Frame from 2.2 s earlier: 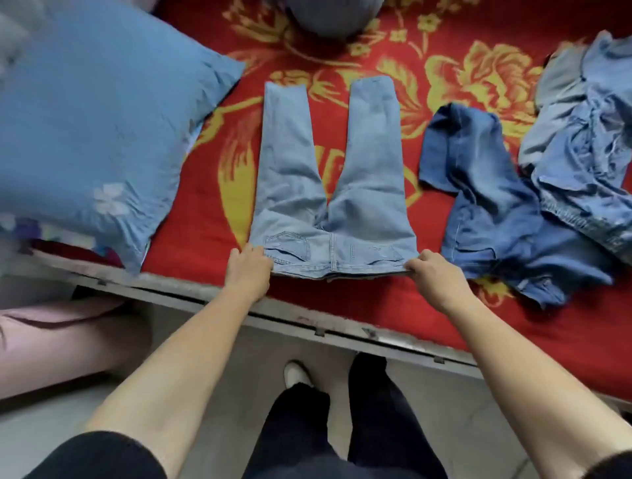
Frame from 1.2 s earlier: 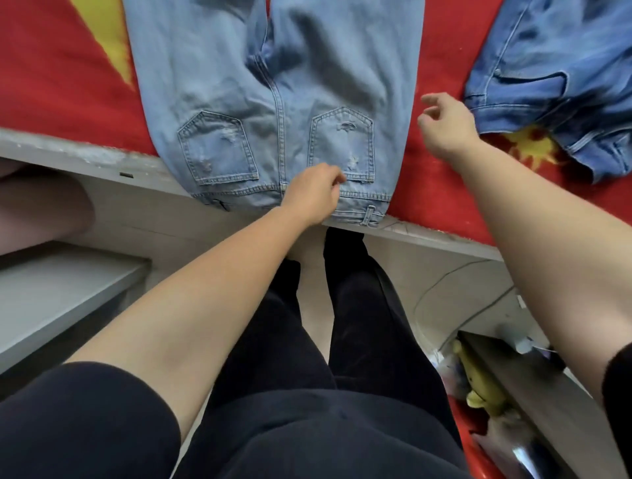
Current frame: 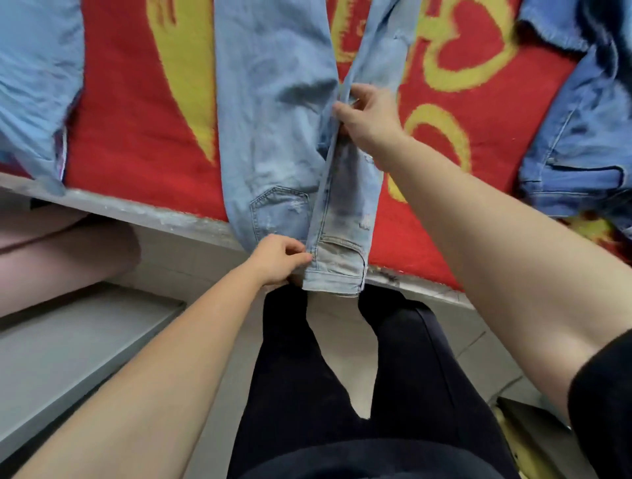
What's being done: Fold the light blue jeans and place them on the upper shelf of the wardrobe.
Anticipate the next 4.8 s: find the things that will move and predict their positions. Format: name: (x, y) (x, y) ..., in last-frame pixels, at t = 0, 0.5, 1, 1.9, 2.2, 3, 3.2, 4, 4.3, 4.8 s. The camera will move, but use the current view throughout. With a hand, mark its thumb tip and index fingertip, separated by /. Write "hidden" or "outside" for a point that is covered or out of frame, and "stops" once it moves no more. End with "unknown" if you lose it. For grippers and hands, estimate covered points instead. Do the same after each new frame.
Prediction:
light blue ripped jeans: (311, 128) (282, 127) (268, 156) (286, 175) (283, 124) (312, 93) (302, 78) (291, 61) (298, 71) (272, 46)
left hand: (310, 258)/(303, 266) (222, 248)/(216, 259) (233, 245)/(227, 256) (267, 269)/(257, 272) (240, 222)/(222, 203) (297, 56)/(287, 19) (287, 33)/outside outside outside outside
right hand: (336, 106)/(331, 105) (219, 131)/(219, 128) (290, 223)/(338, 211) (314, 263)/(337, 258) (321, 218)/(352, 208) outside outside outside outside outside

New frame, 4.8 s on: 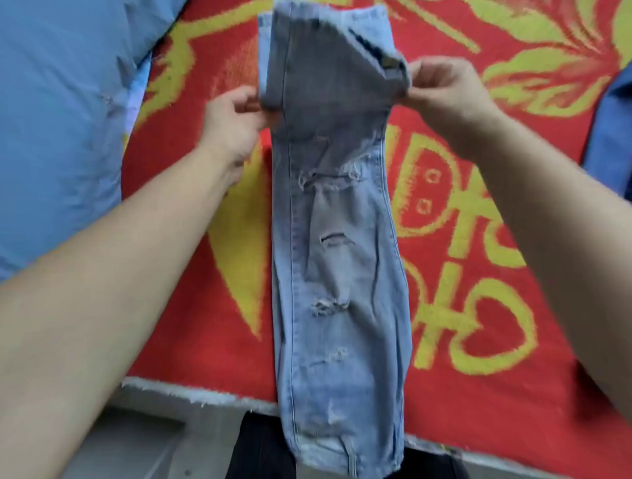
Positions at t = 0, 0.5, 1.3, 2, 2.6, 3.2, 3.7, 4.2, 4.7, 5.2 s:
light blue ripped jeans: (338, 237) (339, 301) (360, 241) (354, 335) (350, 329) (349, 324) (368, 288) (379, 305) (373, 303) (363, 294)
left hand: (280, 121)/(277, 101) (277, 215)/(275, 233) (324, 114)/(306, 78) (268, 304)/(291, 298) (320, 277)/(300, 293) (315, 280)/(323, 232) (341, 225)/(340, 202) (294, 356)/(311, 335) (358, 302)/(348, 262) (357, 302)/(341, 261)
right hand: (385, 98)/(386, 96) (404, 220)/(402, 221) (419, 123)/(423, 100) (455, 315)/(422, 299) (399, 269)/(416, 292) (391, 269)/(423, 237) (432, 219)/(434, 206) (462, 354)/(437, 335) (394, 310)/(416, 272) (377, 303)/(396, 266)

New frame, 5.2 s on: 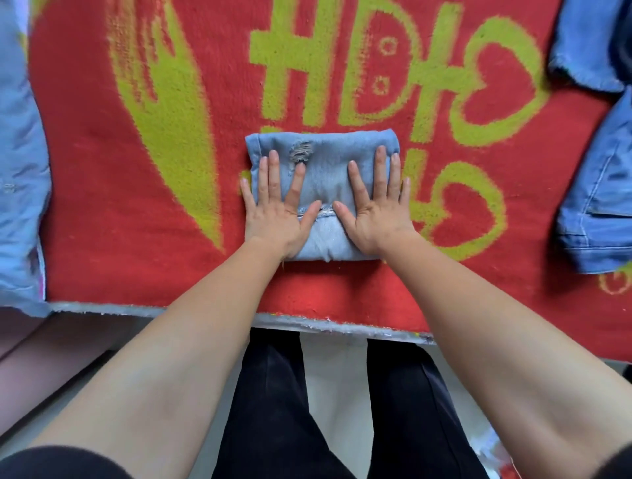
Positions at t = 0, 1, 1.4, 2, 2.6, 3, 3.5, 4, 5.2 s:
light blue ripped jeans: (324, 195) (320, 192) (327, 196) (311, 168) hidden hidden hidden hidden hidden
left hand: (318, 204)/(297, 162) (301, 246)/(302, 215) (288, 189)/(287, 145) (221, 172)/(242, 59) unknown
right hand: (338, 202)/(355, 161) (336, 253)/(326, 156) (349, 168)/(336, 102) (369, 160)/(353, 46) unknown

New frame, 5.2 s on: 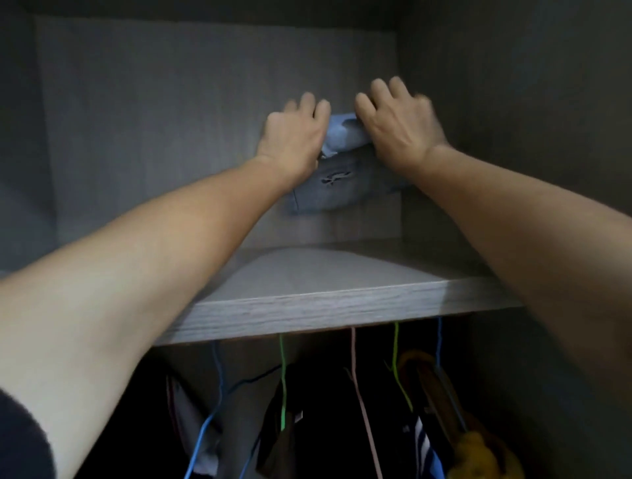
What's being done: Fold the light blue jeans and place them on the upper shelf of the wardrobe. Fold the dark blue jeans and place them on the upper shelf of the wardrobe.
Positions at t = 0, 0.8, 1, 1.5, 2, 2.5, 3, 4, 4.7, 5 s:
light blue ripped jeans: (344, 166) (364, 228) (362, 230) (369, 261) (369, 261) (369, 261) hidden hidden hidden hidden
left hand: (305, 153)/(311, 116) (326, 247)/(314, 236) (320, 246)/(316, 238) (288, 163)/(250, 105) outside/(133, 371) unknown
right hand: (378, 118)/(372, 103) (402, 242)/(403, 230) (403, 220)/(399, 217) (398, 159)/(411, 101) (524, 448)/(561, 284) unknown

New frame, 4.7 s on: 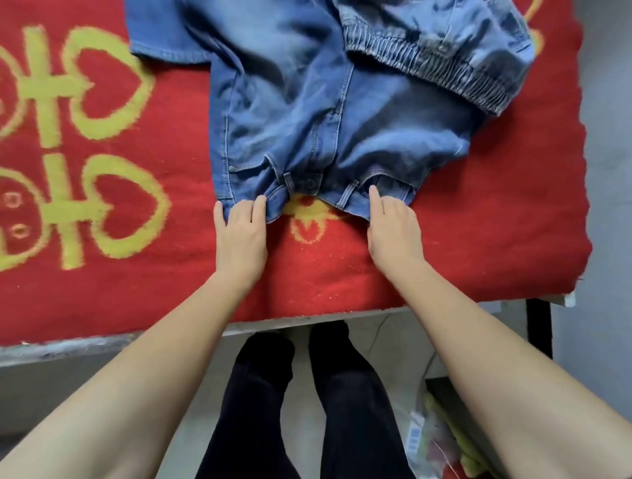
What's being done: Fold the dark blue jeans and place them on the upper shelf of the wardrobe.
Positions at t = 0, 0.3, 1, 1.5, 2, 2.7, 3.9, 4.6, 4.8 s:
dark blue jeans: (316, 104) (315, 86) hidden hidden hidden hidden outside (120, 242) (131, 233)
left hand: (249, 233)/(253, 203) (224, 201)/(228, 190) unknown
right hand: (374, 233)/(378, 194) (383, 205)/(384, 198) unknown

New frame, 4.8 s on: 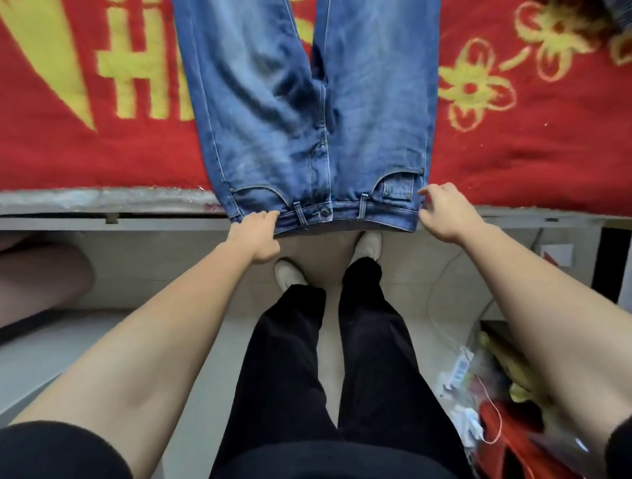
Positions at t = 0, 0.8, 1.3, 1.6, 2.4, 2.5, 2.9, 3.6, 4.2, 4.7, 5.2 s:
dark blue jeans: (318, 89) (315, 105) (297, 74) (250, 54) (222, 60) (221, 49) (238, 19) outside outside outside outside
left hand: (270, 242)/(274, 214) (430, 187)/(398, 172) (333, 178)/(331, 175) (231, 201)/(227, 198) (206, 173)/(197, 166) (200, 143)/(188, 130) (195, 19)/(177, 10) outside outside outside outside
right hand: (426, 214)/(424, 197) (427, 91)/(430, 93) (348, 54)/(339, 43) (203, 82)/(201, 56) (250, 73)/(247, 48) (254, 59)/(251, 36) outside outside outside outside outside

